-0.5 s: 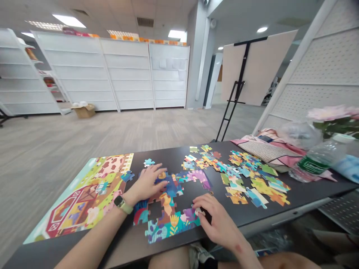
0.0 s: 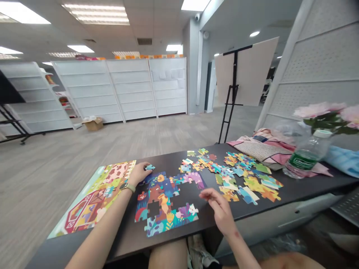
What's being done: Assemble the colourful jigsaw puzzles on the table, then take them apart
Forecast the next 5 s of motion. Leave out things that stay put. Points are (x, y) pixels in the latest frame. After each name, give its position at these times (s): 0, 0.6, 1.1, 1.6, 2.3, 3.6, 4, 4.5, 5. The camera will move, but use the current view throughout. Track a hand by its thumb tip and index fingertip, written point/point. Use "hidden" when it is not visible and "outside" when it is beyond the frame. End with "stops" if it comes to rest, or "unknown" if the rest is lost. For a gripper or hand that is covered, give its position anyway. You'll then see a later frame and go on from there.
light blue puzzle piece: (150, 167) (149, 167) (185, 192) (188, 198) stops
dark blue puzzle piece: (131, 181) (131, 181) (131, 181) (131, 181) (131, 181) (131, 181) (133, 178) (177, 184) (173, 181)
left hand: (150, 170)/(151, 166) (149, 169)/(149, 166) (179, 195)/(180, 186) (188, 210)/(187, 200) (180, 201)/(182, 189) (135, 167)/(139, 163) (132, 184)/(134, 175) (175, 185)/(169, 184) (179, 185)/(178, 180)
right hand: (209, 199)/(202, 196) (208, 197)/(202, 196) (207, 197)/(201, 196) (206, 197)/(200, 198) (195, 207)/(187, 208) (203, 207)/(192, 204) (203, 206)/(192, 205) (201, 203)/(192, 203) (200, 202)/(192, 202)

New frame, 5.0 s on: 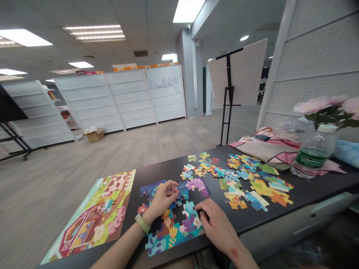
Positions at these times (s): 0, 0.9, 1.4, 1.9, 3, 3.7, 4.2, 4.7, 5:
dark blue puzzle piece: (174, 190) (177, 195) (165, 176) (176, 170) (170, 180) stops
left hand: (180, 194)/(179, 188) (181, 202)/(181, 192) (162, 177)/(162, 178) (174, 176)/(174, 175) (168, 182)/(170, 178) (165, 186)/(170, 183) (162, 183)/(169, 184) (164, 185)/(170, 183) (164, 185)/(170, 183)
right hand: (204, 212)/(195, 212) (205, 212)/(196, 213) (204, 212)/(196, 212) (188, 180)/(187, 174) (175, 179)/(171, 176) (174, 180)/(172, 181) (188, 165)/(180, 163) (194, 169)/(187, 161) (191, 170)/(190, 164)

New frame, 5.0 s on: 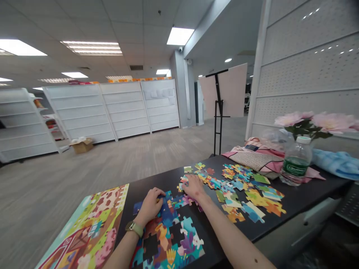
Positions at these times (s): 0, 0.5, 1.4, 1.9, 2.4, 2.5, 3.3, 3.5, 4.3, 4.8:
brown puzzle piece: (210, 171) (210, 171) (212, 169) (177, 199) (181, 210) (180, 210) (176, 226) (176, 226) (147, 245) (146, 245)
white and pink puzzle piece: (184, 179) (178, 182) (175, 179) stops
left hand: (160, 200)/(166, 197) (160, 200)/(166, 197) (160, 199)/(165, 196) (160, 199)/(165, 196) (151, 185)/(155, 183) (148, 184)/(151, 182) (139, 257)/(145, 242) (144, 262)/(146, 241) (147, 264)/(144, 238) (132, 262)/(146, 239)
right hand: (187, 182)/(186, 176) (181, 188)/(181, 184) (214, 171)/(210, 166) (179, 200)/(185, 197) (183, 212)/(186, 202) (182, 213)/(185, 205) (178, 224)/(182, 219) (178, 224)/(178, 214) (147, 238)/(152, 239) (146, 239)/(153, 243)

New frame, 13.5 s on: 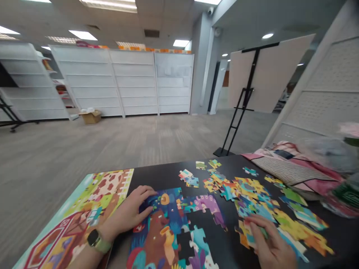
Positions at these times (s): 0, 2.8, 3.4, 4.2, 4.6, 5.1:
left hand: (151, 207)/(157, 198) (151, 212)/(157, 202) (153, 213)/(160, 204) (155, 216)/(161, 205) stops
right hand: (251, 225)/(248, 222) (263, 243)/(255, 223) (248, 201)/(246, 185) (286, 190)/(279, 182) (285, 192)/(275, 184) (261, 197)/(250, 184)

